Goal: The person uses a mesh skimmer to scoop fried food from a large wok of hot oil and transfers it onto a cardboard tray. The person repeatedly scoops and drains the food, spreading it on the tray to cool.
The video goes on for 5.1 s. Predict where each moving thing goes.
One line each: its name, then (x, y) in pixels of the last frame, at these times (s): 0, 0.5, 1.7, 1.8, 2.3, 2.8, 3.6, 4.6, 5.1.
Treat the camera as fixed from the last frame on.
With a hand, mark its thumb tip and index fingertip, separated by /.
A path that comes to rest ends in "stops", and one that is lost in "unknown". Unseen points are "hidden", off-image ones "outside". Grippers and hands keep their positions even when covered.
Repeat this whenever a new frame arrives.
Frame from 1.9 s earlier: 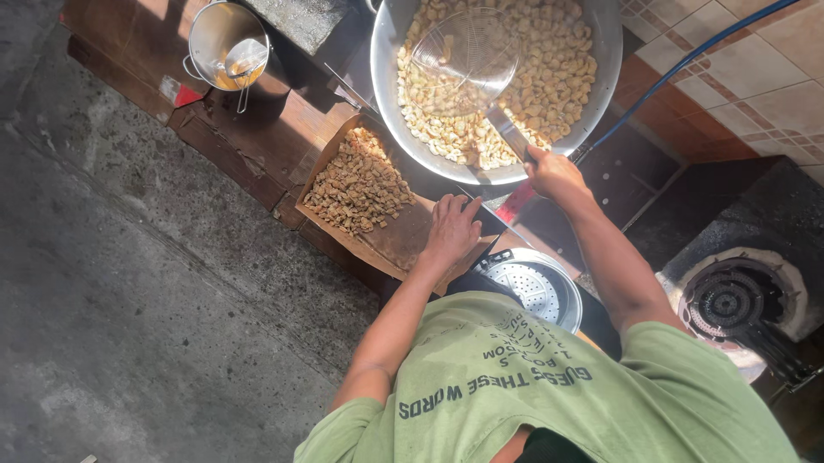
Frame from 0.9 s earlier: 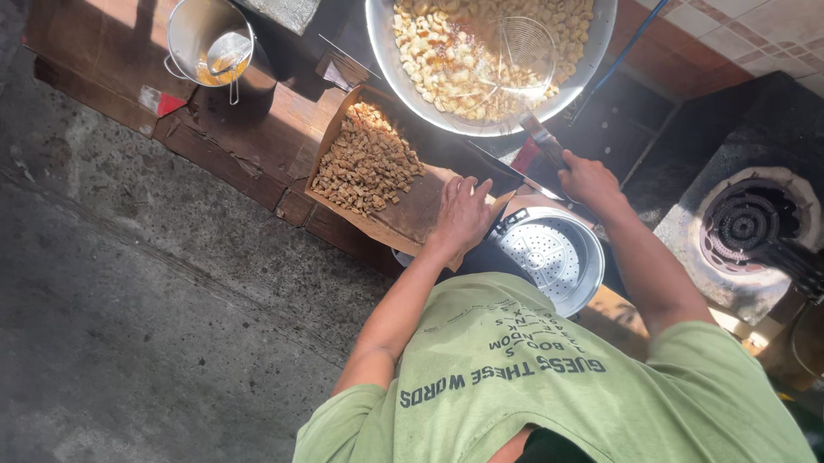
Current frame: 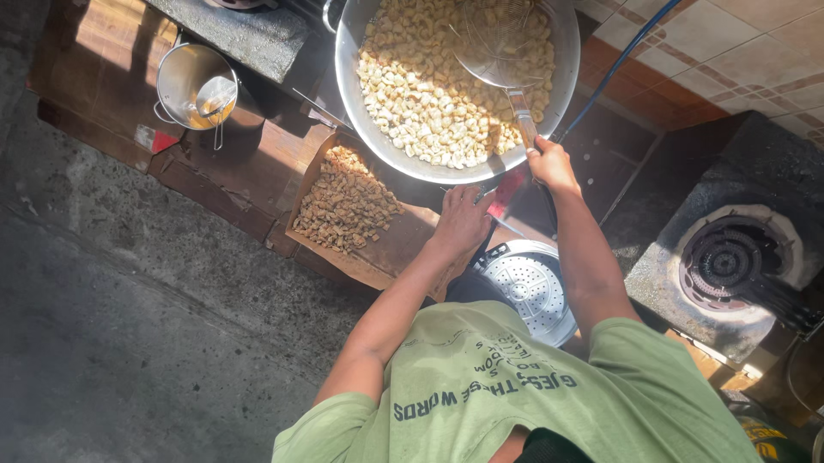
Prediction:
long-handled wire mesh skimmer: (512, 87) (466, 86) (479, 125) (484, 125) (568, 27) (526, 61) (495, 85) (506, 36) (516, 71)
left hand: (485, 220)/(491, 195) (472, 219)/(475, 192) (474, 221)/(474, 194) (471, 223)/(471, 196) (472, 221)/(471, 195) (482, 215)/(483, 189) (475, 216)/(473, 190) (476, 198)/(475, 171) (478, 206)/(477, 179)
right hand: (532, 149)/(541, 133) (497, 145)/(502, 129) (502, 180)/(503, 178) (505, 186)/(506, 185) (600, 104)/(611, 94) (554, 126)/(567, 120) (533, 143)/(542, 150) (557, 80)/(563, 67) (571, 138)/(586, 143)

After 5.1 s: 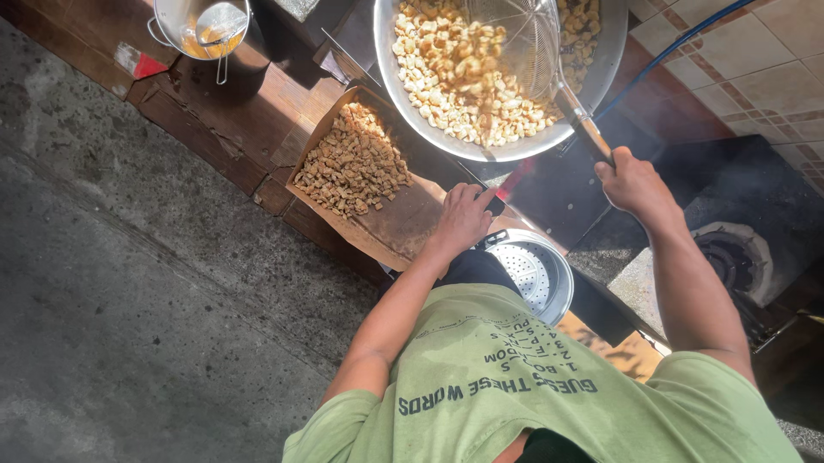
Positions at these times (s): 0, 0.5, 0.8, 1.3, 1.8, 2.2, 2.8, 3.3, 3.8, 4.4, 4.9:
long-handled wire mesh skimmer: (556, 85) (537, 77) (584, 71) (597, 108) (579, 93) (555, 101) (613, 111) (598, 139) (599, 116) (581, 128) (618, 197)
left hand: (489, 215)/(493, 188) (494, 230)/(501, 203) (544, 247)/(537, 208) (555, 256)/(540, 206) (537, 238)/(530, 194) (524, 236)/(512, 187) (546, 255)/(548, 212) (516, 241)/(525, 200) (505, 232)/(518, 189) (489, 227)/(509, 184) (499, 284)/(519, 252)
right hand: (598, 165)/(610, 172) (555, 142)/(564, 150) (569, 167)/(581, 169) (548, 188)/(559, 189) (537, 166)/(545, 171) (516, 163)/(516, 170) (557, 184)/(565, 190) (540, 186)/(545, 192) (537, 167)/(541, 176) (515, 174)/(511, 181) (540, 234)/(545, 242)

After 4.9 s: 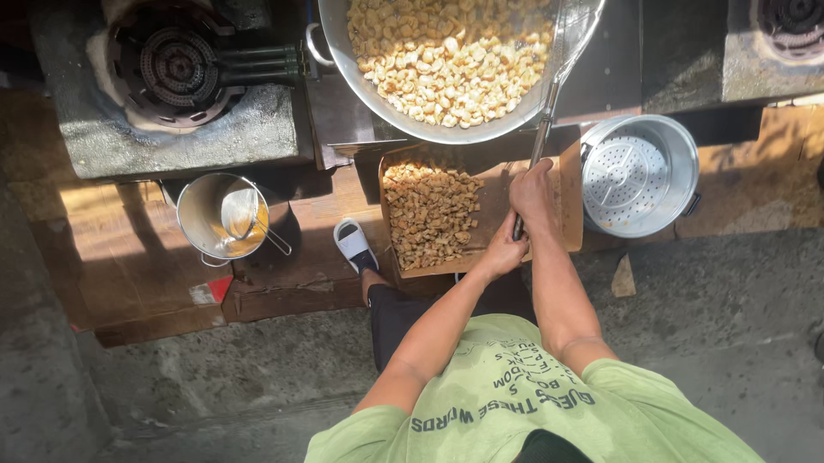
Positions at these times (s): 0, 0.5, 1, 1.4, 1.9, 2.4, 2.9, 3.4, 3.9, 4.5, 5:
long-handled wire mesh skimmer: (558, 77) (549, 124) (538, 88) (529, 103) (580, 125) (525, 158) (532, 115) (511, 128) (526, 152) (489, 172) (496, 178)
left hand: (525, 246)/(520, 203) (486, 247)/(490, 200) (481, 255)/(482, 202) (472, 247)/(470, 199) (495, 270)/(500, 230) (416, 244)/(436, 207) (425, 261)/(437, 213) (438, 256)/(443, 212) (455, 291)/(455, 246) (458, 314)/(445, 262) (450, 261)/(453, 229)
right hand: (525, 171)/(538, 172) (499, 180)/(505, 186) (486, 175)/(488, 181) (480, 171)/(481, 178) (518, 198)/(530, 201) (450, 190)/(451, 194) (458, 185)/(465, 192) (457, 188)/(458, 195) (470, 220)/(476, 220) (443, 252)/(453, 249) (472, 256)/(483, 250)

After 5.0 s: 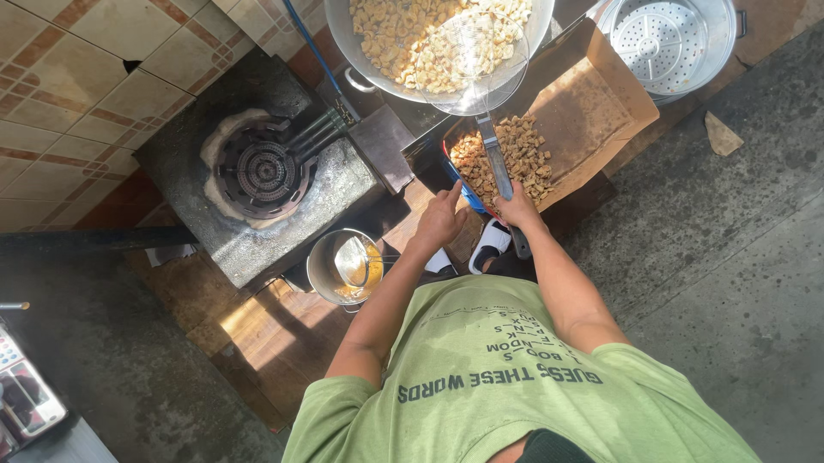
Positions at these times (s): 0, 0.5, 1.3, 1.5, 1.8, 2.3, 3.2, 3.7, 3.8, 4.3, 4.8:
left hand: (468, 211)/(457, 181) (458, 211)/(438, 176) (464, 204)/(449, 174) (462, 207)/(450, 180) (465, 201)/(451, 171) (461, 200)/(455, 178) (467, 196)/(459, 180) (476, 199)/(455, 162) (475, 199)/(455, 163) (464, 201)/(449, 173) (472, 207)/(461, 174)
right hand: (497, 198)/(509, 186) (514, 196)/(524, 189) (518, 184)/(531, 166) (519, 180)/(532, 156) (518, 182)/(530, 157) (520, 182)/(534, 168) (516, 184)/(527, 154) (517, 182)/(524, 155) (517, 183)/(524, 155) (516, 186)/(527, 158) (519, 182)/(532, 158)

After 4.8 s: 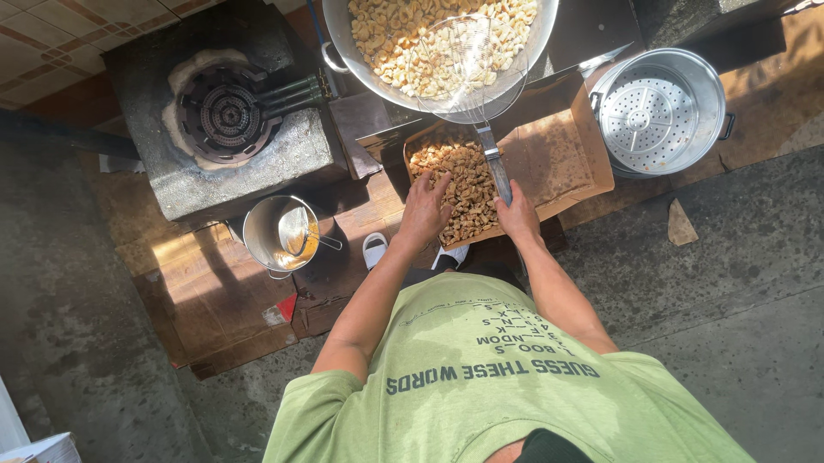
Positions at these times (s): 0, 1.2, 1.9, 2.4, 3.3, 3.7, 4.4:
long-handled wire mesh skimmer: (482, 121) (486, 129) (478, 127) (482, 111) (489, 8) (473, 1) (452, 6)
left hand: (448, 207)/(446, 172) (461, 209)/(452, 165) (459, 204)/(453, 162) (450, 200)/(446, 159) (437, 152)/(439, 109) (430, 154)/(428, 117) (424, 148)/(422, 112)
right hand: (498, 197)/(516, 179) (498, 206)/(512, 196) (492, 207)/(506, 200) (492, 188)/(505, 166) (489, 82)/(499, 70) (487, 75)/(495, 62) (472, 69)/(476, 56)

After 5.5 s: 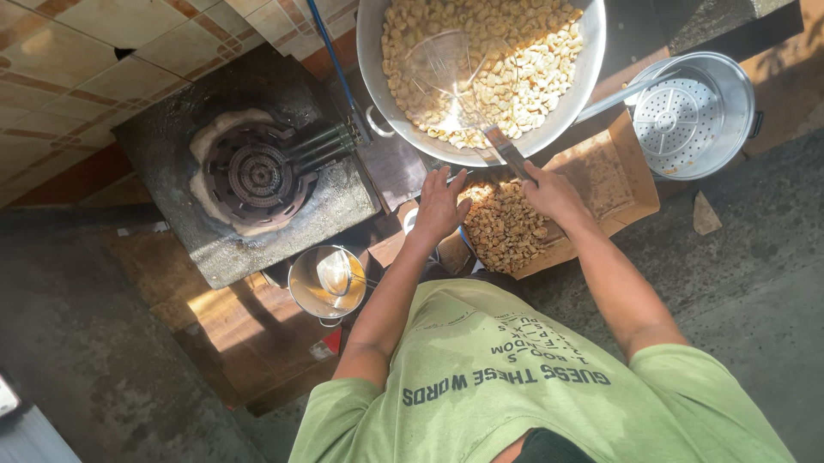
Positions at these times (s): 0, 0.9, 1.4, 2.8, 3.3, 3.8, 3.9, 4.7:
long-handled wire mesh skimmer: (474, 116) (494, 116) (510, 99) (488, 68) (479, 83) (478, 65) (484, 63) (486, 67)
left hand: (469, 202)/(462, 170) (478, 207)/(473, 176) (488, 199)/(490, 168) (480, 185)/(483, 153) (485, 179)/(483, 146) (504, 186)/(500, 154) (508, 185)/(503, 154) (511, 180)/(500, 151)
right hand: (526, 179)/(528, 158) (535, 171)/(540, 148) (536, 164)/(544, 148) (524, 135)/(530, 119) (527, 139)/(531, 118) (534, 111)/(535, 88) (548, 105)/(546, 84) (546, 93)/(543, 76)

